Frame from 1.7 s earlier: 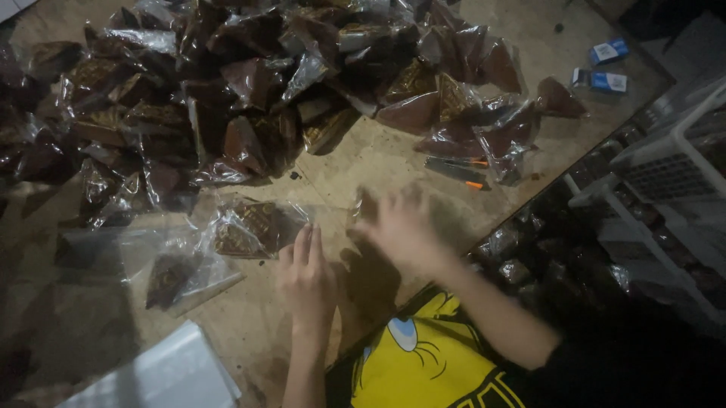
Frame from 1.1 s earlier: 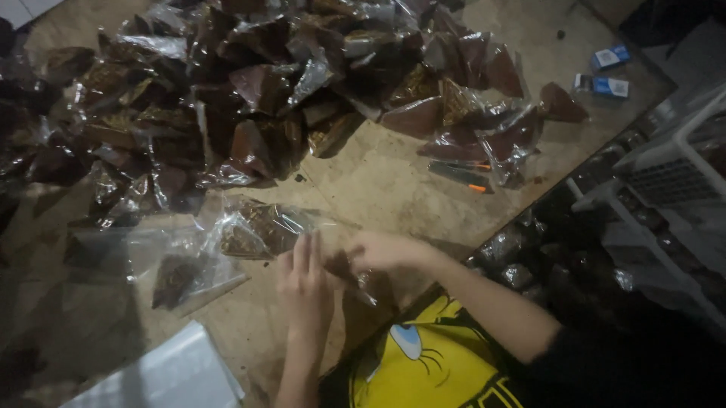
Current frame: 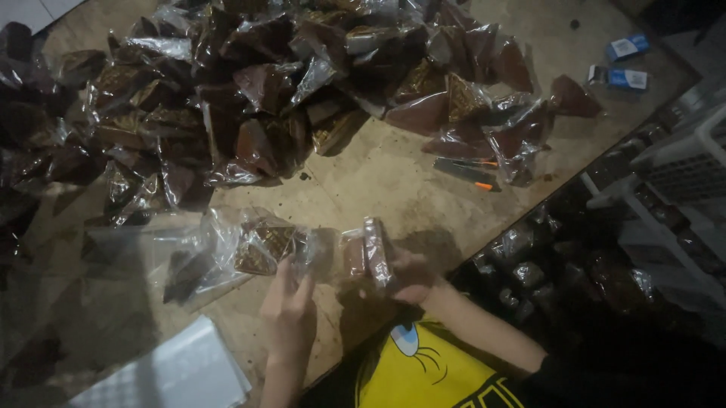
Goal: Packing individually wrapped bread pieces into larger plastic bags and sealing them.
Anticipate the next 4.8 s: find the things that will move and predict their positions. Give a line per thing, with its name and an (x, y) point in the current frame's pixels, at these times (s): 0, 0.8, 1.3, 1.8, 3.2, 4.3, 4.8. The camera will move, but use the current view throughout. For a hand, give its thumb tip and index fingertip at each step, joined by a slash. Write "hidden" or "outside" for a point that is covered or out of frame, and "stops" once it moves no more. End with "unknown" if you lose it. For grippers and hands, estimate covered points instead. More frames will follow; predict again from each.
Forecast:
large clear plastic bag of bread: (281, 249) (261, 244) (268, 244) (268, 245) (244, 240) (270, 256) (269, 244)
wrapped brown bread wedge: (369, 255) (335, 282) (302, 253) (290, 255) hidden hidden hidden
pair of wrapped bread wedges: (440, 109) (440, 109) (440, 109) (440, 109) (403, 107) (342, 258) (323, 277)
left hand: (291, 275)/(309, 260) (294, 275)/(291, 253) (293, 285)/(303, 261) (322, 289)/(316, 268) (303, 265)/(255, 253) (329, 279)/(323, 249) (371, 296)/(369, 267)
right hand: (382, 264)/(363, 242) (346, 275)/(310, 268) (302, 257)/(301, 235) (360, 247)/(359, 251) (411, 134)/(406, 110) (327, 266)/(342, 255) (325, 262)/(327, 269)

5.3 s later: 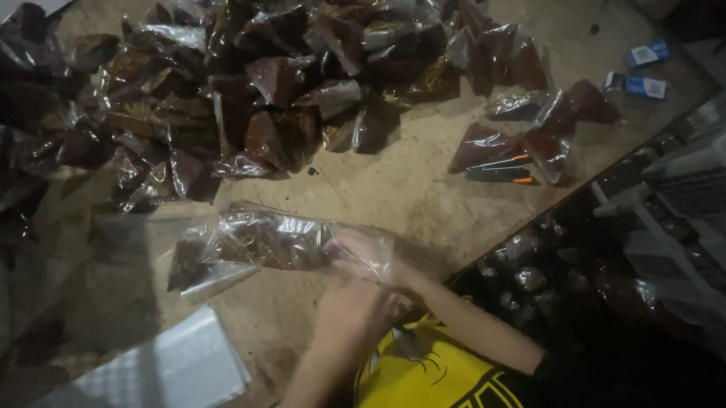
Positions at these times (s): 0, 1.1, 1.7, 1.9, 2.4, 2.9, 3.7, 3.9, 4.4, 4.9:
large clear plastic bag of bread: (289, 241) (305, 233) (314, 240) (278, 221) (270, 224) (266, 222) (269, 216) (263, 219) (254, 220) (264, 243)
wrapped dark bread triangle: hidden hidden hidden hidden hidden (432, 95) (428, 206) (410, 271) (336, 259) (328, 268)
left hand: (387, 275)/(382, 279) (250, 168)/(224, 163) (292, 202)/(259, 194) (324, 197)/(277, 171) (308, 194)/(260, 170) (276, 153)/(248, 126) (363, 266)/(365, 260) (333, 268)/(347, 251) (322, 278)/(341, 256) (358, 298)/(344, 298)
right hand: (339, 251)/(331, 251) (346, 220)/(343, 246) (350, 278)/(360, 286) (343, 277)/(355, 281) (502, 142)/(498, 140) (433, 114)/(431, 92) (438, 260)/(409, 211) (410, 255)/(390, 246) (343, 251)/(333, 238) (329, 277)/(343, 276)

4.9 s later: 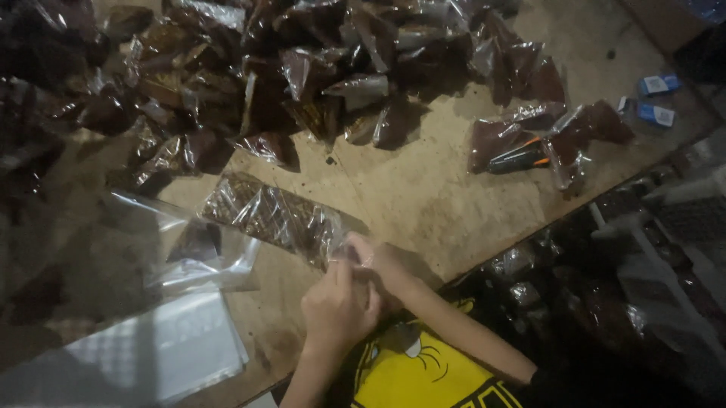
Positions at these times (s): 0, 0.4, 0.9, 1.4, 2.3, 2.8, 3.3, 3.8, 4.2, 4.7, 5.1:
large clear plastic bag of bread: (278, 221) (291, 214) (348, 184) (361, 194) (380, 216) (384, 215) (387, 218) (353, 252) (338, 272) (314, 279) (317, 276)
left hand: (369, 280)/(355, 279) (372, 284)/(372, 289) (421, 303)/(416, 292) (338, 152)/(297, 127) (357, 241)/(353, 240) (386, 235)/(384, 231) (402, 243)/(399, 256) (230, 197)/(236, 231) (305, 333)/(312, 304) (235, 307)/(242, 306) (284, 295)/(284, 287)
right hand: (342, 257)/(354, 259) (335, 256)/(344, 246) (394, 248)/(399, 250) (398, 243)/(405, 246) (445, 187)/(439, 215) (391, 236)/(428, 223) (391, 202)/(394, 190) (348, 285)/(345, 295) (322, 342)/(303, 296) (298, 341)/(275, 286) (307, 279)/(299, 269)

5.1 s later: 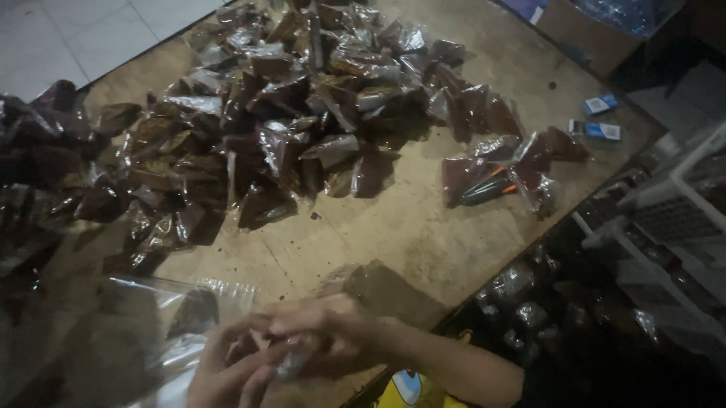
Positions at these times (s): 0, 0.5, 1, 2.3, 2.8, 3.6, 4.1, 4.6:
large clear plastic bag of bread: (312, 334) (305, 323) (307, 320) (338, 305) (326, 308) (324, 309) (348, 307) (355, 305)
black and orange stapler: (488, 188) (488, 188) (488, 188) (476, 181) (301, 226) (359, 211) (408, 354) (419, 310)
left hand: (278, 362)/(277, 354) (280, 351)/(282, 333) (283, 352)/(283, 339) (323, 298)/(320, 301) (301, 307)/(299, 315) (312, 301)/(309, 289) (357, 311)/(362, 322) (376, 323)/(363, 325)
right hand: (301, 341)/(291, 332) (289, 351)/(280, 327) (289, 341)/(297, 333) (463, 193)/(462, 181) (324, 233)/(322, 209) (363, 199)/(345, 205) (379, 306)/(372, 313) (387, 270)/(388, 270)

